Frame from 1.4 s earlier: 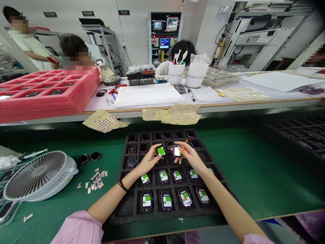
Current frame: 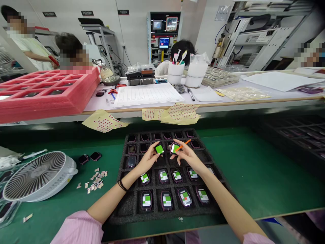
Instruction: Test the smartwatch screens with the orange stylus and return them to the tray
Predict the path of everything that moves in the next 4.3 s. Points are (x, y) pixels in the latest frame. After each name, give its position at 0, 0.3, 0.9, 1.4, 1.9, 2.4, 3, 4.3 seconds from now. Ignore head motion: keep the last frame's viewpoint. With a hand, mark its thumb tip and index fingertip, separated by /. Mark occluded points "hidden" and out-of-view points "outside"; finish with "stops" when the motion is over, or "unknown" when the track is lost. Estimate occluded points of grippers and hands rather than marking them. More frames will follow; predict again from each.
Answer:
orange stylus: (184, 144) (182, 148) (185, 144) (183, 146) (179, 147) (179, 147) hidden (174, 157)
purple smartwatch: (159, 149) (159, 150) (158, 149) (157, 151) (161, 152) (161, 153) (162, 158) (161, 162)
purple smartwatch: (175, 148) (180, 150) (178, 147) (177, 148) (173, 151) (173, 151) (167, 157) (168, 160)
left hand: (161, 153)/(159, 142) (159, 152)/(160, 143) (160, 152)/(160, 143) (163, 156)/(160, 145) (166, 157)/(164, 145) (165, 157)/(163, 146) (168, 163)/(171, 150) (167, 166)/(173, 153)
right hand: (176, 151)/(173, 139) (179, 146)/(175, 142) (176, 151)/(175, 139) (178, 147)/(174, 140) (175, 147)/(170, 141) (175, 147)/(170, 141) (170, 151)/(166, 145) (167, 163)/(163, 152)

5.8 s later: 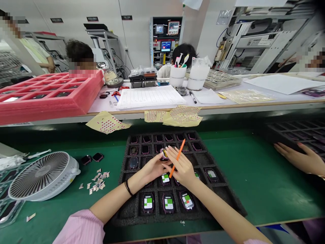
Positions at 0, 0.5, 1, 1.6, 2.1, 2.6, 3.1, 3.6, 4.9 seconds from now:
orange stylus: (177, 158) (178, 158) (182, 156) (191, 155) (192, 157) (191, 157) (191, 156) (195, 156) (185, 153)
purple smartwatch: (166, 154) (166, 154) (167, 155) (168, 158) (168, 159) (169, 160) (169, 160) (169, 158) (173, 154)
left hand: (164, 153)/(168, 156) (164, 153)/(168, 158) (170, 163)/(166, 150) (169, 165)/(168, 151) (169, 166)/(169, 152) (170, 167)/(171, 153) (170, 167)/(171, 153) (169, 164)/(170, 152) (171, 159)/(169, 146)
right hand: (167, 163)/(165, 152) (170, 161)/(164, 151) (176, 151)/(177, 161) (182, 150)/(176, 156) (182, 151)/(174, 158) (181, 152)/(174, 160) (182, 151)/(174, 160) (184, 150)/(179, 156) (172, 156)/(182, 155)

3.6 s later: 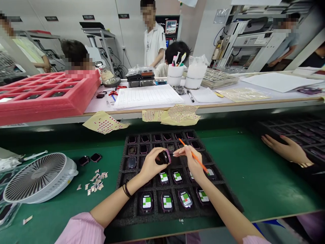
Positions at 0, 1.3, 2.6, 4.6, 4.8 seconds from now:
orange stylus: (193, 155) (183, 152) (177, 152) (163, 170) (163, 169)
purple smartwatch: (167, 157) (171, 153) hidden (175, 159) (175, 159)
left hand: (167, 163)/(168, 151) (169, 159)/(167, 145) (161, 155)/(162, 154) unknown
right hand: (182, 149)/(178, 155) (170, 156)/(180, 154) (173, 154)/(178, 155) (161, 173)/(162, 168) (160, 171)/(159, 168)

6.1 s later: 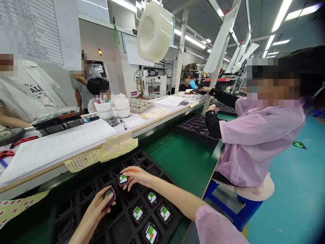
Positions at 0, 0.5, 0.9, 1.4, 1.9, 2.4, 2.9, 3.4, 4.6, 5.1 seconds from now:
orange stylus: (133, 171) (133, 174) (131, 181) (130, 183) (131, 183) stops
purple smartwatch: (110, 197) (110, 196) (111, 200) (111, 203) (111, 203) (110, 202) (107, 200) (107, 199) (107, 203) (109, 204)
purple smartwatch: (123, 179) (125, 178) (123, 188) (122, 191) (123, 191) (124, 190) (122, 188) (122, 188) (124, 189) (126, 190)
left hand: (113, 192)/(111, 187) (116, 200)/(111, 187) (111, 200)/(113, 190) (111, 200)/(114, 192) (108, 198)/(113, 192) (108, 199)/(113, 192) (108, 199)/(110, 189) (112, 201)/(109, 190) (108, 199)/(109, 193) (108, 199)/(112, 193)
right hand: (124, 173)/(120, 173) (123, 189)/(122, 173) (121, 188)/(121, 183) (121, 191)/(119, 185) (121, 190)/(120, 184) (122, 186)/(120, 184) (121, 192)/(120, 182) (121, 190)/(119, 182) (122, 189)/(121, 184) (121, 186)/(122, 186)

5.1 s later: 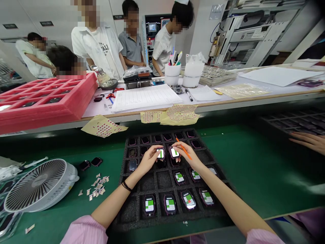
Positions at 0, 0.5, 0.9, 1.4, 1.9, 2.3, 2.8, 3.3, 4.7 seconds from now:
orange stylus: (184, 149) (181, 150) (183, 149) (180, 150) (185, 148) (183, 149) (181, 149) (182, 149) (180, 157)
purple smartwatch: (175, 152) (172, 150) (174, 151) (170, 150) (177, 151) (174, 150) (170, 148) (174, 149) (169, 158)
left hand: (161, 151)/(163, 148) (160, 150)/(161, 145) (162, 151)/(162, 151) (164, 155)/(161, 145) (161, 152)/(162, 143) (162, 152)/(161, 143) (160, 150)/(160, 143) (162, 153)/(160, 142) (167, 163)/(169, 152)
right hand: (174, 148)/(173, 147) (170, 156)/(171, 145) (174, 147)/(172, 146) (170, 156)/(170, 145) (174, 147)/(175, 146) (171, 154)/(172, 145) (173, 152)/(169, 142) (172, 151)/(172, 142) (169, 159)/(163, 153)

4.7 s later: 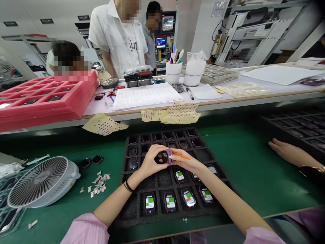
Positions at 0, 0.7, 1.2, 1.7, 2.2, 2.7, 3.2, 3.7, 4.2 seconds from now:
orange stylus: (181, 155) (180, 155) (194, 147) (191, 152) (192, 154) (190, 154) (191, 152) (183, 153) (184, 153)
right hand: (170, 157)/(164, 151) (168, 161)/(164, 152) (191, 139)/(177, 143) (185, 144)/(175, 154) (186, 144)/(175, 154) (183, 146)/(173, 155) (186, 143)/(174, 152) (166, 157)/(178, 156) (169, 154)/(179, 154)

